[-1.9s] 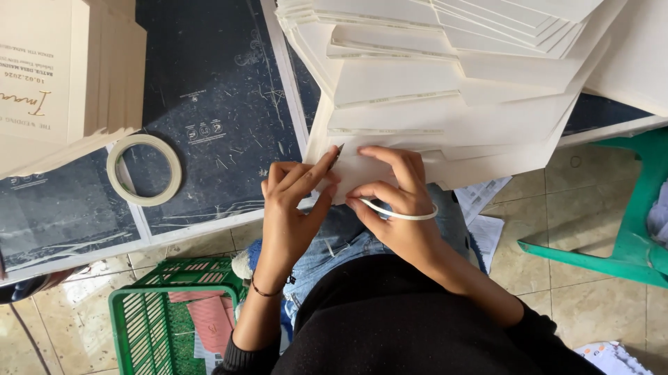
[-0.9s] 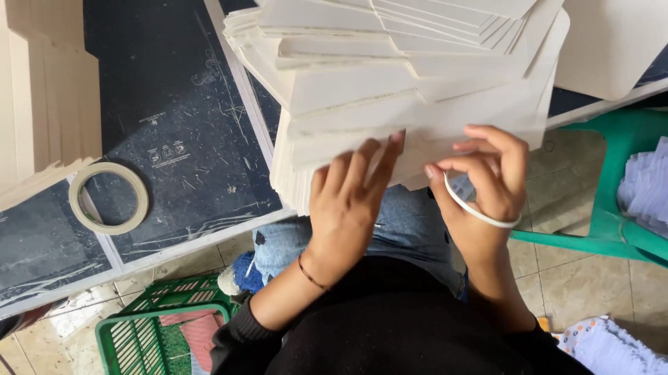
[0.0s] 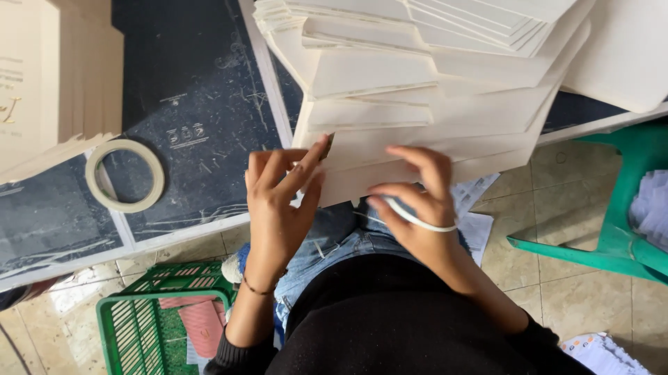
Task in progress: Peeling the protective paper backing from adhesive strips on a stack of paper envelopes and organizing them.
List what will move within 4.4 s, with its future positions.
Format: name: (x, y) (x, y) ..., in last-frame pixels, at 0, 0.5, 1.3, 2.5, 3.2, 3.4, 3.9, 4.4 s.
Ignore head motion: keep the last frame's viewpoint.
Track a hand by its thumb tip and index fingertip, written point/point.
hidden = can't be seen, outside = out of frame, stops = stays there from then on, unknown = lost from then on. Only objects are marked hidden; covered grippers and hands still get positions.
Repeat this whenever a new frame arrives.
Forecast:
thin white adhesive tape roll: (420, 219) (392, 231) (511, 222) (386, 226) (488, 197) (499, 208) (492, 191) (474, 176)
small metal cutter blade: (329, 143) (318, 163) (425, 140) (318, 163) (358, 158) (427, 157) (407, 122) (396, 126)
left hand: (319, 172)/(326, 137) (324, 199)/(312, 158) (398, 163)/(420, 138) (319, 197)/(311, 157) (358, 194)/(358, 155) (410, 191)/(424, 154) (383, 146)/(406, 118) (363, 149)/(394, 121)
right hand: (372, 194)/(374, 189) (343, 203)/(345, 196) (455, 163)/(472, 175) (335, 202)/(337, 201) (434, 171)/(448, 173) (442, 167)/(460, 176) (445, 149)/(454, 156) (433, 140)/(443, 143)

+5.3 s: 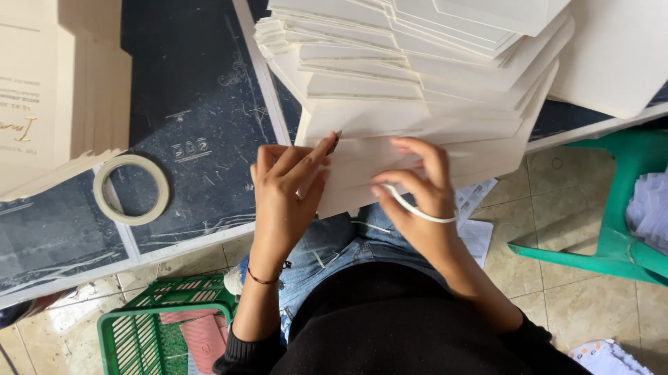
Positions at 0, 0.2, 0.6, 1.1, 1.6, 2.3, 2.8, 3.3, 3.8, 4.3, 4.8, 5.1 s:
thin white adhesive tape roll: (421, 208) (385, 208) (379, 214) (480, 189) (512, 190) (520, 178) (510, 178) (480, 150) (489, 199) (391, 193) (428, 192) (492, 171)
small metal cutter blade: (336, 140) (323, 147) (319, 149) (337, 158) (439, 123) (449, 124) (452, 117) (407, 115) (428, 132) (317, 143) (319, 146) (321, 154)
left hand: (323, 172)/(332, 134) (320, 180)/(319, 142) (322, 185)/(314, 141) (329, 183)/(333, 152) (425, 190)/(441, 119) (405, 171)/(450, 115) (385, 148)/(448, 105) (374, 137)/(406, 109) (396, 156)/(423, 132) (323, 185)/(313, 137) (333, 188)/(312, 142) (329, 188)/(324, 152)
right hand: (378, 182)/(381, 177) (339, 188)/(341, 189) (334, 186)/(336, 183) (426, 166)/(440, 168) (455, 150)/(466, 160) (452, 143)/(468, 152) (450, 134)/(460, 143) (440, 130)/(441, 124) (427, 162)/(436, 168) (344, 190)/(345, 188) (382, 181)/(385, 174) (438, 162)/(450, 161)

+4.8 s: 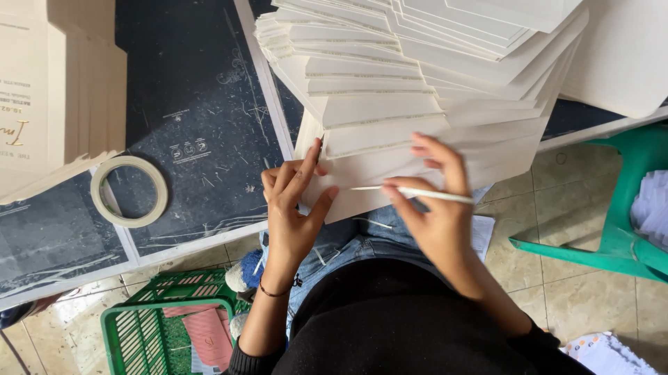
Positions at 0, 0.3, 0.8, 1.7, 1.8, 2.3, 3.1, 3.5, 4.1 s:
thin white adhesive tape roll: (434, 195) (500, 172) (497, 175) (388, 216) (388, 217) (506, 199) (501, 215) (423, 265) (497, 248)
small metal cutter blade: (320, 146) (323, 155) (431, 161) (324, 178) (325, 177) (325, 178) (304, 184) (311, 175) (313, 170)
left hand: (336, 189)/(313, 143) (331, 190)/(327, 154) (395, 186)/(425, 160) (329, 211)/(317, 175) (332, 211)/(317, 175) (330, 208)/(320, 177) (335, 219)/(297, 181) (341, 219)/(303, 170) (330, 221)/(307, 167)
right hand: (387, 183)/(390, 176) (443, 162)/(457, 162) (444, 162)/(456, 166) (338, 213)/(342, 210) (339, 215)/(340, 203) (450, 186)/(457, 184) (450, 232)/(454, 232) (391, 316)/(396, 311) (442, 283)/(446, 275)

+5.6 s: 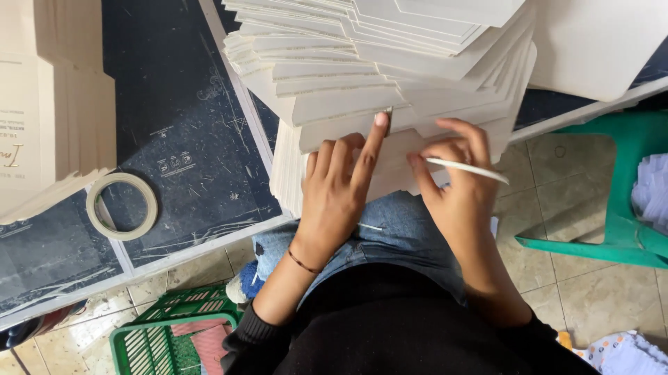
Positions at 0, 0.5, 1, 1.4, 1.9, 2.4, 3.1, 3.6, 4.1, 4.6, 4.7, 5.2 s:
thin white adhesive tape roll: (468, 170) (459, 174) (466, 217) (386, 245) (360, 225) (378, 231) (461, 195) (443, 217) (361, 253) (350, 259) (349, 259) (381, 251)
small metal cutter blade: (388, 119) (400, 158) (359, 173) (308, 183) (303, 183) (304, 189) (300, 184) (284, 193) (288, 190) stops
left hand: (361, 157)/(382, 125) (374, 181)/(395, 159) (332, 202)/(350, 175) (307, 211)/(298, 178) (299, 215)/(292, 180) (311, 214)/(295, 183) (307, 214)/(294, 181) (303, 219)/(276, 185) (308, 222)/(280, 187) stops
right hand: (412, 157)/(426, 162) (408, 166)/(414, 170) (416, 223)/(432, 214) (335, 219)/(342, 217) (315, 217)/(318, 216) (333, 234)/(331, 208) (409, 181)/(417, 184) (377, 245)/(402, 250) (320, 301)/(340, 293) (318, 311)/(330, 301) (318, 310)/(328, 302) (358, 307)/(366, 296)

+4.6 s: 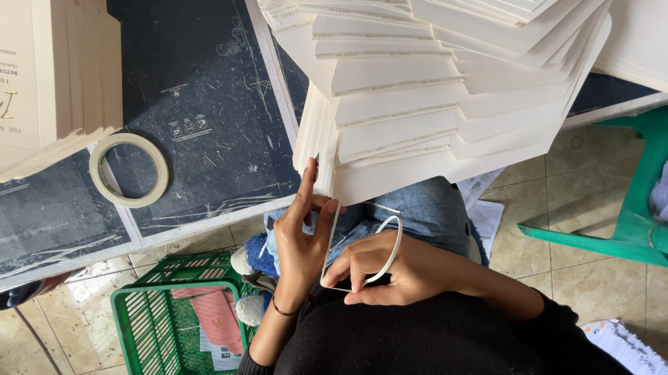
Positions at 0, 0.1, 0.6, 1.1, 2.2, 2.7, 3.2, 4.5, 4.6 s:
thin white adhesive tape roll: (384, 249) (382, 249) (417, 243) (504, 190) (499, 196) (520, 185) (509, 151) (471, 164) (487, 157)
small metal cutter blade: (316, 166) (316, 165) (313, 163) (307, 159) (419, 142) (452, 102) (449, 81) (299, 61) (297, 61)
fanned stack of white envelopes: (443, 60) (443, 60) (443, 60) (443, 60) (443, 60) (443, 60) (443, 60) (453, 7) outside
left hand: (332, 203)/(310, 162) (333, 203)/(309, 161) (333, 202)/(306, 158) (332, 204)/(302, 155) (420, 196)/(415, 143) (397, 117)/(449, 99) (393, 106)/(443, 85) (314, 114)/(288, 66) (313, 111)/(288, 66)
right hand: (347, 302)/(361, 293) (347, 301)/(359, 293) (390, 301)/(399, 289) (434, 190)/(460, 197) (441, 173)/(462, 178) (467, 146)/(470, 150) (457, 116)/(465, 118) (408, 129)/(426, 128) (411, 128)/(431, 121)

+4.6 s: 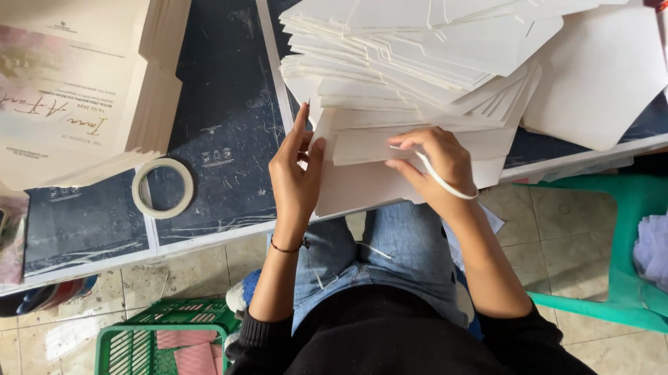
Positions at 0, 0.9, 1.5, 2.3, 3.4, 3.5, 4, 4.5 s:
thin white adhesive tape roll: (447, 178) (547, 50) (394, 172) (480, 149) (502, 101) (509, 96) (522, 82) (441, 124)
small metal cutter blade: (308, 106) (323, 122) (331, 125) (326, 138) (368, 92) (331, 92) (324, 129) (379, 146)
fanned stack of white envelopes: (417, 68) outside (401, 63) (401, 63) (423, 50) (423, 50) (423, 19) (409, 50)
left hand: (316, 142)/(301, 108) (342, 161)/(316, 122) (325, 163)/(323, 119) (337, 172)/(322, 133) (392, 153)/(366, 83) (365, 143)/(327, 85) (348, 163)/(320, 125) (392, 179)/(373, 143)
right hand: (390, 157)/(403, 150) outside (349, 173)/(349, 168) (423, 141)/(435, 138) (432, 126)/(457, 114) (449, 105)/(466, 105) (465, 62)/(487, 76) (404, 135)/(407, 134)

